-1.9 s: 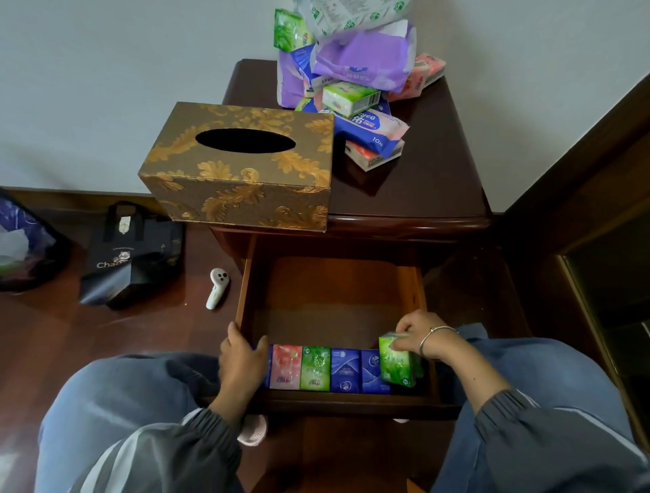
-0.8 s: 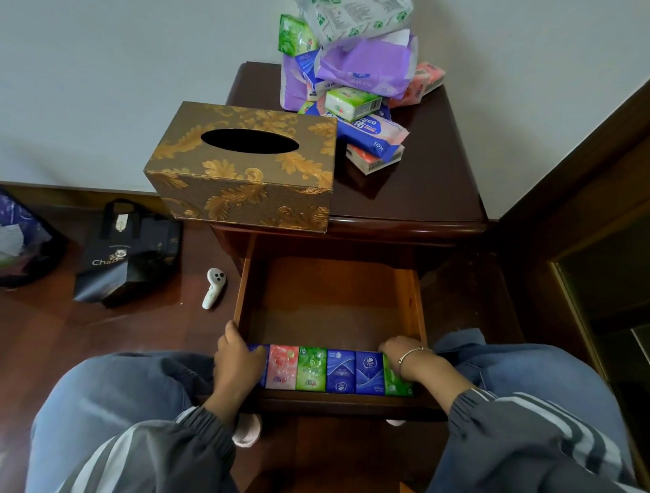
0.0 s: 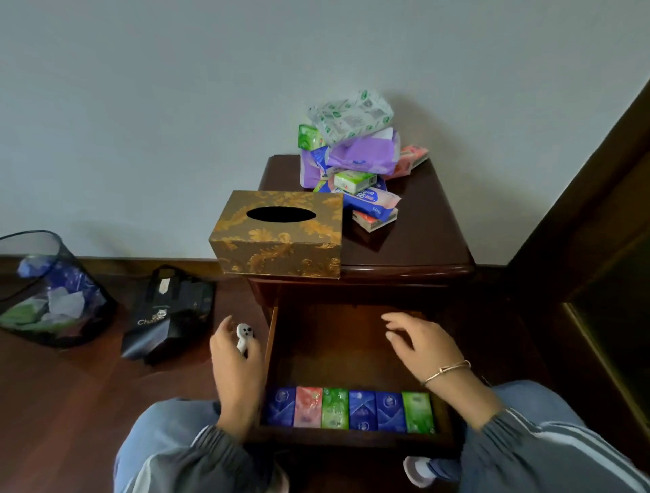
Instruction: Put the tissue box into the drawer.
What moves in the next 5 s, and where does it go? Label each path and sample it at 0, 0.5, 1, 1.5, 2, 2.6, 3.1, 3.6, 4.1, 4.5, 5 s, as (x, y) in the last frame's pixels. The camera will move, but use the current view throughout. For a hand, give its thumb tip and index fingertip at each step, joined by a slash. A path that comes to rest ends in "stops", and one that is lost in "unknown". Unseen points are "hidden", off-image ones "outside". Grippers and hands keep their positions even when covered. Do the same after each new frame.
gold floral tissue box: (279, 233) (274, 232) (280, 221) (268, 205) (266, 197) stops
green pocket tissue pack: (354, 181) (354, 181) (354, 181) (354, 181) (359, 179) (354, 192) (317, 226) (331, 241) (327, 250) (324, 256) (316, 260)
green pocket tissue pack: hidden hidden hidden hidden hidden hidden hidden (331, 187) (331, 187) (326, 188) (329, 206)
blue and pink wet wipes pack: (366, 200) (366, 200) (366, 200) (366, 200) (366, 200) (366, 200) (351, 191) (423, 210) stops
left hand: (250, 337)/(230, 317) (362, 236)/(324, 211) (313, 243)/(308, 206) (251, 229)/(279, 197) (365, 181)/(340, 170) (360, 200)/(337, 188) (324, 241)/(301, 219) (338, 251)/(314, 232) (330, 265)/(315, 235) (323, 252)/(311, 240) (305, 257)/(303, 242)
right hand: (387, 332)/(380, 312) (404, 251)/(420, 233) (403, 251)/(418, 231) (398, 242)/(407, 219) (398, 242)/(408, 218) (399, 242)/(410, 219) (353, 214)/(377, 189) (418, 230)/(451, 219) (351, 232)/(363, 202) (324, 211)/(327, 186) (340, 218)/(334, 199)

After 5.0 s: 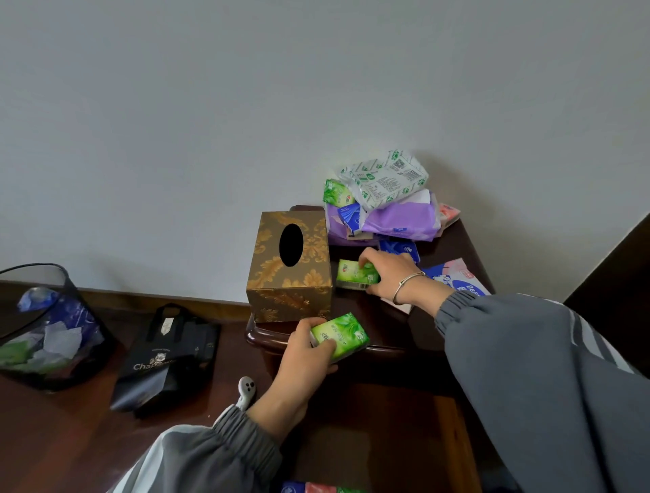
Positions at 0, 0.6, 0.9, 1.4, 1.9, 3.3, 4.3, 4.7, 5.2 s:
green pocket tissue pack: (340, 336) (388, 322) (382, 293) hidden hidden (240, 471) (246, 459) (247, 460) (260, 458)
green pocket tissue pack: (356, 274) (394, 297) (394, 263) (395, 269) (382, 310) (236, 450) (240, 433) (240, 436) (249, 440)
pink pocket tissue pack: (440, 224) (440, 224) (440, 224) (448, 215) (414, 281) (358, 462) (315, 456) (317, 457) (319, 463)
pink pocket tissue pack: (400, 305) (400, 305) (400, 305) (400, 305) hidden (352, 488) hidden hidden hidden
left hand: (330, 337)/(328, 317) (385, 285)/(384, 288) (383, 255)/(380, 256) (380, 264)/(380, 265) (368, 299)/(368, 299) (230, 436)/(243, 433) (232, 426)/(244, 423) (233, 427)/(241, 423) (250, 426)/(264, 422)
right hand: (367, 286)/(361, 263) (427, 314)/(421, 266) (439, 241)/(441, 227) (454, 220)/(457, 211) (423, 266)/(415, 264) (346, 452)/(352, 435) (314, 447)/(326, 440) (313, 446)/(310, 429) (291, 412)/(278, 423)

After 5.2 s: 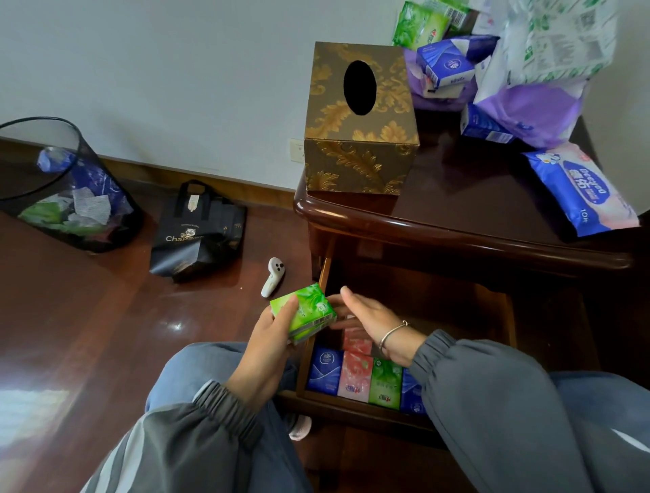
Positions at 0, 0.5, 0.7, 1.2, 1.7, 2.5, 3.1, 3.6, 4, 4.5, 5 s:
green pocket tissue pack: (308, 326) (361, 331) (403, 332) hidden hidden hidden hidden hidden hidden hidden hidden
green pocket tissue pack: (303, 309) (374, 310) (411, 311) (388, 339) (386, 337) (386, 330) stops
pair of green pocket tissue packs: (430, 21) (430, 21) (430, 21) (430, 21) (430, 21) (430, 21) (430, 21) (443, 30) outside (393, 22) (364, 29)
white tissue pack with green print: (560, 40) (560, 40) (560, 40) (560, 40) (560, 40) (560, 40) (560, 40) (560, 40) (560, 40) (560, 40) (519, 69)
left hand: (298, 297)/(310, 295) (332, 314)/(328, 311) (319, 321)/(301, 317) (325, 331)/(320, 328) (324, 337)/(318, 326) (503, 180)/(519, 153) (424, 26)/outside (419, 51)/outside (426, 16)/outside (419, 27)/(402, 15) (391, 25)/(371, 26)
right hand: (340, 289)/(324, 298) (378, 312)/(379, 297) (414, 316)/(417, 303) (389, 333)/(387, 313) (389, 339)/(408, 310) (571, 161)/(596, 128) (529, 188)/(550, 156) (522, 202)/(548, 164) (527, 195)/(551, 160) (555, 172)/(566, 159) outside

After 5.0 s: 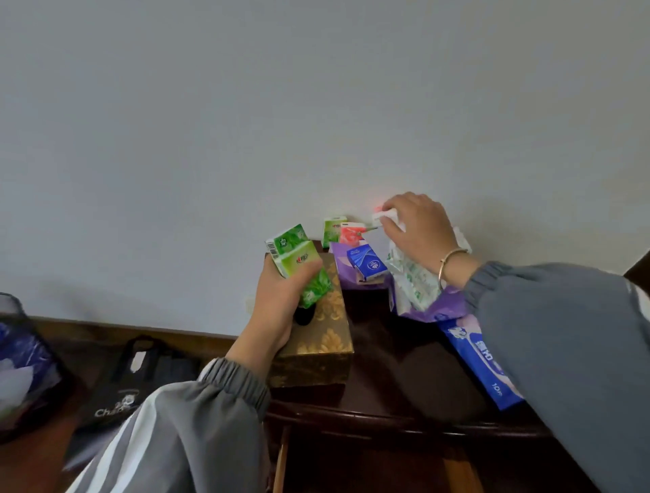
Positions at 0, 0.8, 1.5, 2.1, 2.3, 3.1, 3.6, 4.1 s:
pair of green pocket tissue packs: (300, 263) (298, 265) (297, 264) (298, 264) (298, 265) (297, 263) (296, 256) outside
blue pocket tissue pack: (367, 261) (364, 256) (402, 213) hidden hidden hidden (476, 216) outside
blue pocket tissue pack: (381, 247) (381, 247) (381, 247) (366, 245) (366, 244) (361, 238) (438, 186) outside
white tissue pack with green print: (418, 274) (423, 288) stops
left hand: (319, 263)/(306, 254) (321, 263)/(305, 251) (322, 264)/(306, 252) (324, 266)/(308, 251) (324, 267)/(307, 252) (323, 267)/(306, 252) (314, 255)/(287, 246) outside/(319, 443)
right hand: (384, 216)/(386, 211) (350, 272)/(365, 237) (387, 213)/(396, 195) (378, 238)/(368, 233) (371, 243)/(368, 233) (365, 240)/(365, 228) (461, 183)/(468, 183) (556, 483)/(531, 460)

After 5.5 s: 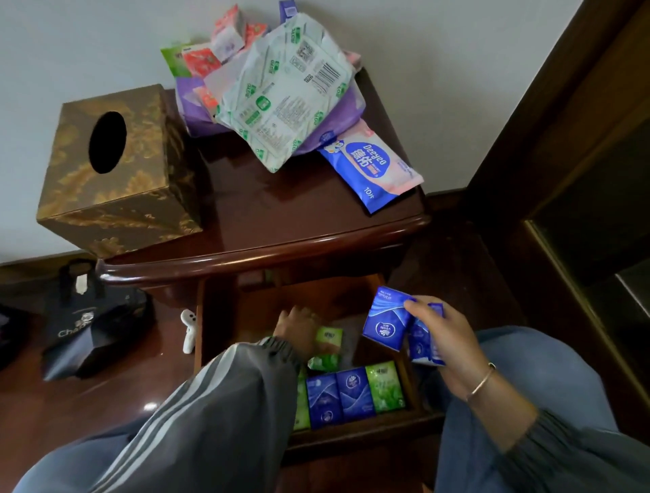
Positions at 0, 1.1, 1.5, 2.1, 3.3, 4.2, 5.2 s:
blue pocket tissue pack: (427, 333) (403, 340) (332, 360) (193, 384) hidden hidden hidden
blue pocket tissue pack: (388, 317) (364, 327) (302, 364) (208, 398) (235, 322) (229, 335) (227, 331)
left hand: (337, 346)/(322, 317) (337, 309)/(334, 304) (302, 368)/(298, 369) (210, 397)/(208, 391) (204, 402)/(208, 385) (206, 401)/(207, 389) (213, 400)/(206, 394)
right hand: (406, 302)/(405, 298) (379, 310)/(378, 309) (331, 319)/(312, 329) (208, 371)/(209, 347) (238, 309)/(242, 306) (224, 322)/(236, 309) (234, 336)/(252, 307)

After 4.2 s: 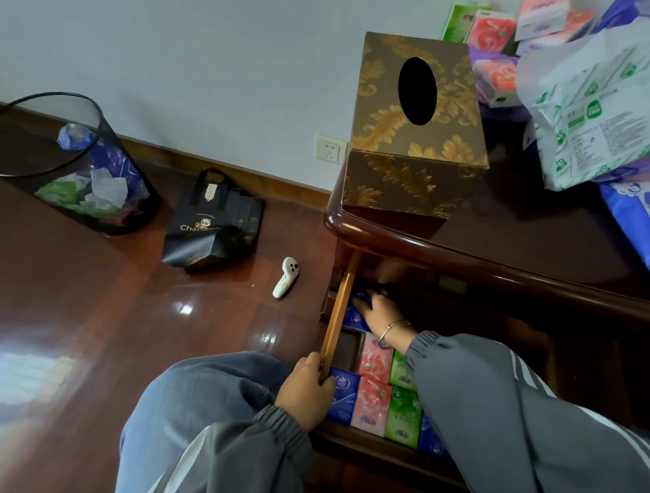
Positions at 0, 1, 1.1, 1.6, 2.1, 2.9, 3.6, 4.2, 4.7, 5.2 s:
pair of green pocket tissue packs: (453, 383) (453, 383) (453, 383) (453, 383) (453, 383) (445, 381) outside hidden hidden hidden
blue pocket tissue pack: (356, 313) (361, 309) (362, 309) (350, 350) (350, 347) (350, 347) (350, 347) hidden hidden hidden
white tissue pack with green print: (593, 110) (593, 110) (593, 110) (593, 110) (593, 110) (593, 110) (593, 110) (607, 115) outside (464, 42)
left hand: (332, 369)/(332, 356) (337, 371)/(331, 361) (338, 370)/(331, 360) (339, 371)/(330, 361) (337, 366)/(326, 361) (340, 364)/(325, 359) (599, 313)/(575, 279) (584, 122)/(569, 73) outside outside
right hand: (354, 297)/(362, 289) (363, 317)/(382, 295) (369, 305)/(377, 288) (351, 330)/(357, 324) (480, 350)/(480, 350) (451, 365)/(473, 352) outside (632, 225)/outside (629, 228)/outside (626, 231)/outside

